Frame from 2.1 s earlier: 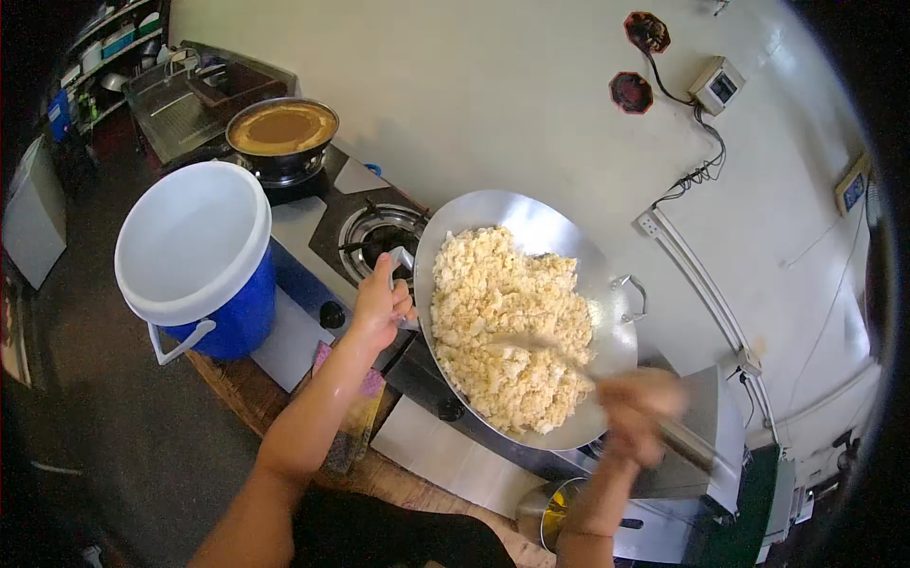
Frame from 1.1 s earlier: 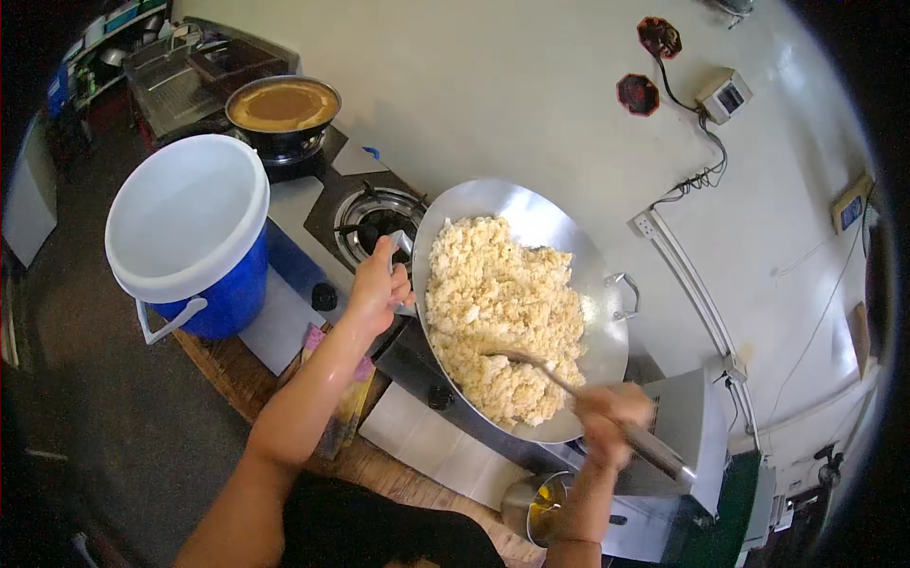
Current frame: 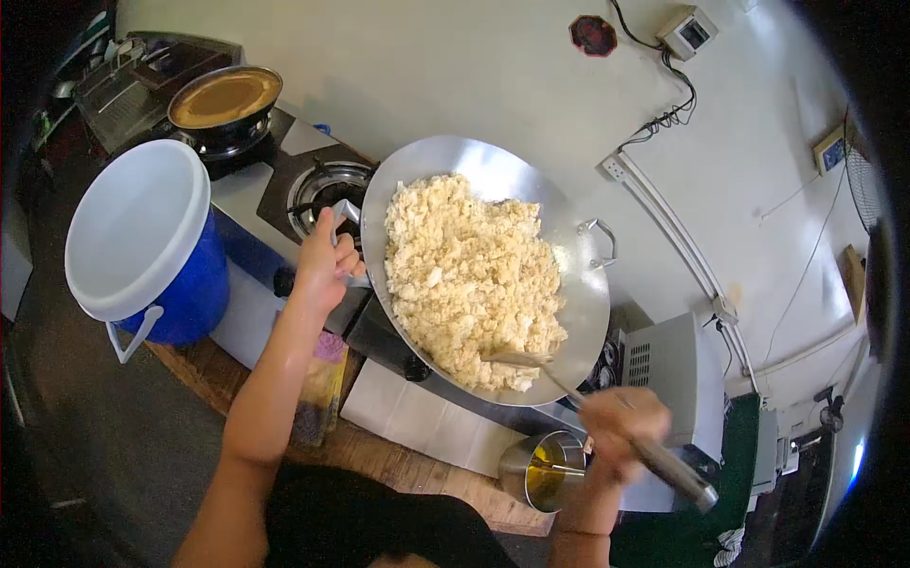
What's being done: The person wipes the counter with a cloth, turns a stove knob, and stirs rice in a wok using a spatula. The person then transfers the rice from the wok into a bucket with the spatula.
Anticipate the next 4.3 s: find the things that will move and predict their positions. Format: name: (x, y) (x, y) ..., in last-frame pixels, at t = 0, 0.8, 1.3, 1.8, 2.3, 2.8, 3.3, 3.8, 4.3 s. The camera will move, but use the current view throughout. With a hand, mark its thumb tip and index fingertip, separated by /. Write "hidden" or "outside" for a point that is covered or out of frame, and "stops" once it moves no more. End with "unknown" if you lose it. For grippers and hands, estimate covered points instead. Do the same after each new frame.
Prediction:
long metal spatula: (580, 402) (533, 263) (620, 277) (566, 226) (615, 282) (582, 274) (561, 280) (482, 280) (520, 274)
large steel wok: (486, 270) (486, 266) (484, 252) (487, 254) (479, 264) (469, 261) (465, 266) (443, 245) (440, 229)
left hand: (328, 207)/(352, 212) (325, 210)/(349, 215) (327, 205)/(348, 220) (327, 208)/(350, 216) (327, 209)/(350, 214) (327, 208)/(341, 228) (324, 209)/(345, 222) stops
right hand: (588, 441)/(599, 436) (555, 253)/(556, 274) (662, 256)/(657, 268) (594, 204)/(591, 224) (652, 343)/(652, 347) (611, 310)/(606, 308) (574, 306)/(584, 330) (498, 278)/(504, 298) (570, 260)/(572, 273)

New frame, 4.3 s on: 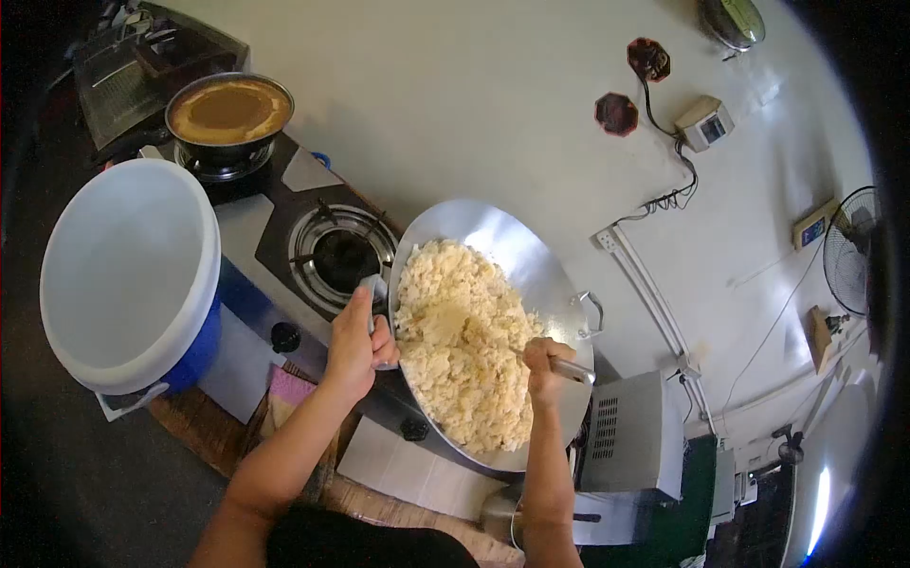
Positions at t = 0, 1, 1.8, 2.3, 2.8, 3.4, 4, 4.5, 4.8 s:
long metal spatula: (526, 352) (613, 347) (563, 377) (526, 377) (535, 332) (598, 339) (561, 344) (592, 364) (567, 406)
large steel wok: (489, 334) (500, 332) (505, 349) (506, 353) (505, 352) (507, 351) (516, 344) (512, 353) (512, 351)
right hand: (574, 343)/(575, 355) (652, 333)/(645, 342) (566, 400)/(574, 408) (539, 371)/(545, 393) (560, 317)/(562, 336) (647, 338)/(631, 352) (601, 343)/(592, 345) (608, 360)/(606, 380) (557, 412)/(570, 424)

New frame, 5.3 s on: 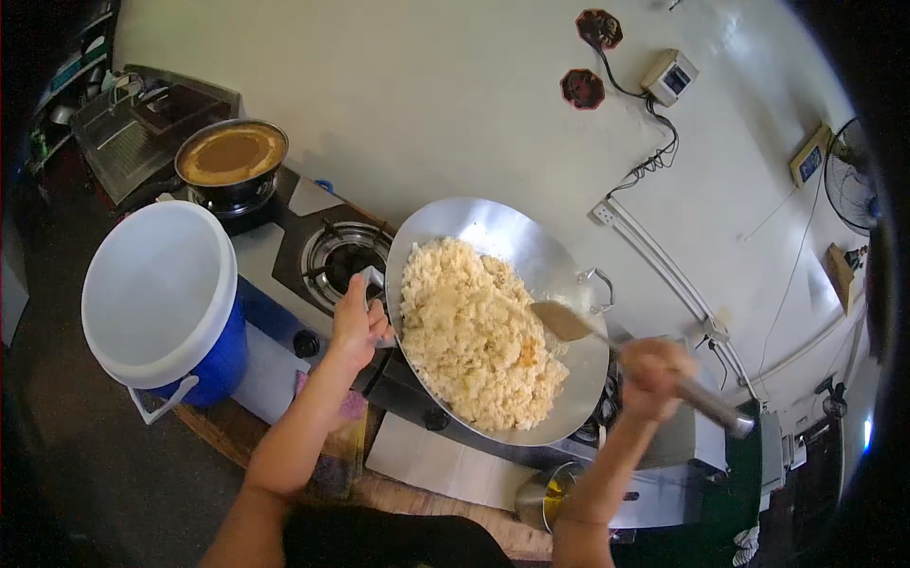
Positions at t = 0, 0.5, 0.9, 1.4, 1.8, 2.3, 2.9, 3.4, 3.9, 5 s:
long metal spatula: (620, 351) (549, 368) (574, 364) (550, 362) (571, 360) (546, 359) (538, 419) (535, 462) (559, 469) (548, 417)
right hand: (642, 362)/(636, 374) (564, 365)/(566, 378) (594, 357)/(592, 371) (566, 349)/(565, 363) (575, 359)/(576, 373) (552, 364)/(558, 371) (562, 466)/(545, 439) (568, 527)/(569, 490) (582, 553)/(594, 509) (573, 456)/(572, 444)

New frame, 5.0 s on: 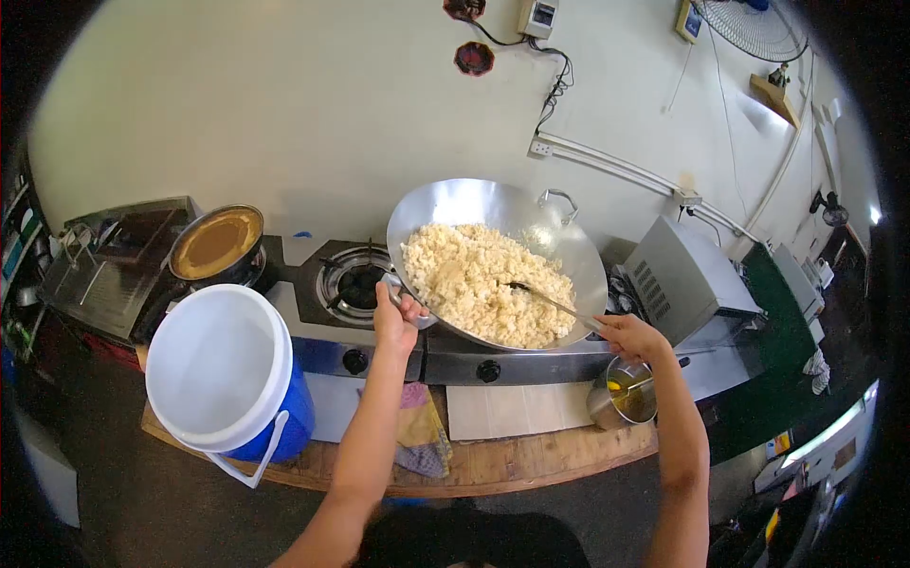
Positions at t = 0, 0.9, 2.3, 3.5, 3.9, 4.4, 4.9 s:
long metal spatula: (569, 311) (500, 300) (481, 303) (585, 292) (605, 319) (579, 266) (575, 297)
left hand: (380, 282)/(399, 289) (383, 291)/(402, 295) (381, 285)/(400, 292) (478, 377)/(487, 390) (497, 369)/(500, 381) (492, 396)/(484, 381) (179, 409)/(151, 388)
right hand: (602, 329)/(599, 323) (541, 280)/(523, 282) (518, 302)/(525, 292) (632, 334)/(621, 343) (614, 386)/(602, 380) (608, 332)/(611, 323) (615, 326)/(606, 304)

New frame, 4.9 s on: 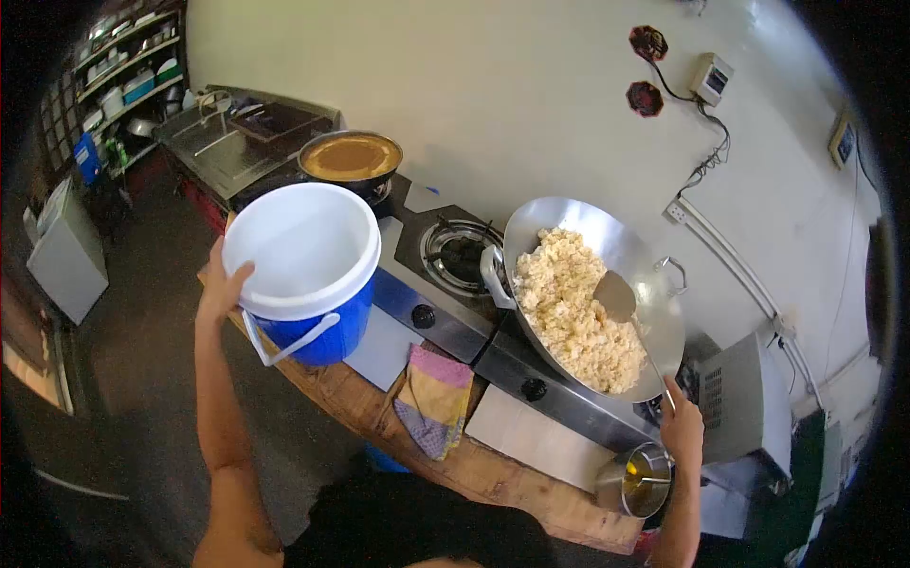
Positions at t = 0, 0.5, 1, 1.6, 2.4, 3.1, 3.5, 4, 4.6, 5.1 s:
long metal spatula: (648, 355) (649, 349) (671, 350) (646, 359) (628, 346) (652, 335) (553, 390) (657, 359) (661, 369) (680, 368)
blue bucket with white interior: (303, 270) (343, 336) (410, 355) (447, 368) stops
left hand: (244, 264)/(230, 236) (291, 272)/(307, 235) (403, 266)/(435, 247) (504, 259)/(497, 268) (481, 275)/(477, 244) (460, 293)/(477, 280) (473, 273)/(465, 280) (474, 244)/(469, 257) (494, 287)/(476, 281) (488, 249)/(475, 247)
right hand: (669, 401)/(671, 377) (674, 406)/(677, 380) (692, 422)/(698, 390) (676, 383)/(669, 379) (641, 362)/(637, 353) (679, 384)/(672, 367) (617, 461)/(611, 422) (689, 416)/(691, 394) (688, 415)/(689, 400) (708, 398)/(706, 393)

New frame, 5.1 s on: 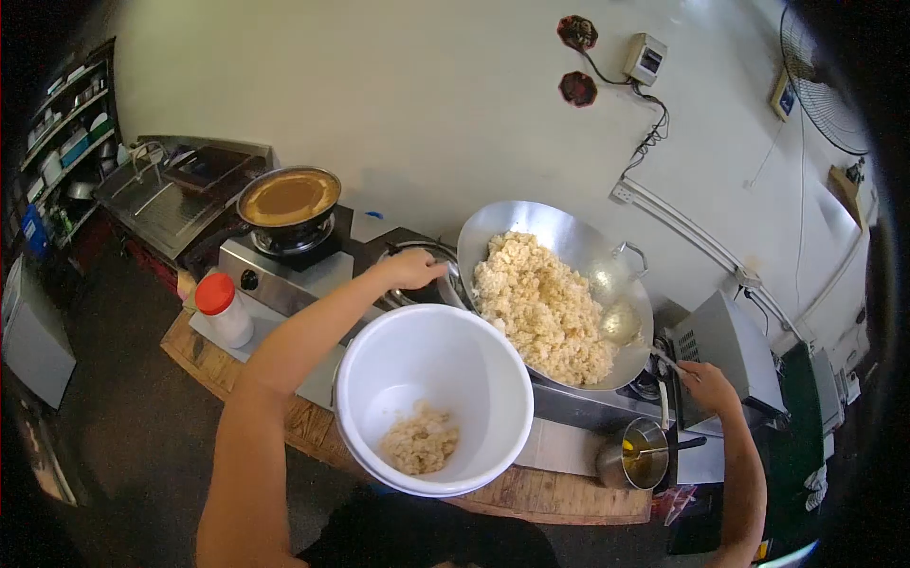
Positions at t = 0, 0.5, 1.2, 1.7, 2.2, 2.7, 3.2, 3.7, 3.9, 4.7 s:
long metal spatula: (654, 351) (594, 330) (569, 333) (621, 326) (509, 433) (640, 359) (576, 358) (585, 377) (589, 362) (532, 422)
left hand: (444, 275)/(431, 274) (459, 281)/(441, 279) (415, 310)/(412, 283) (390, 329)/(404, 306) (391, 329)/(405, 306) (424, 290)/(422, 288) (452, 274)/(452, 281) stops
right hand: (687, 374)/(684, 368) (601, 340)/(599, 333) (582, 344)/(577, 338) (650, 362)/(642, 346) (586, 488)/(578, 457) (677, 396)/(674, 378) (589, 370)/(585, 365) (602, 388)/(592, 381) (612, 382)/(602, 373) (594, 478)/(582, 442)

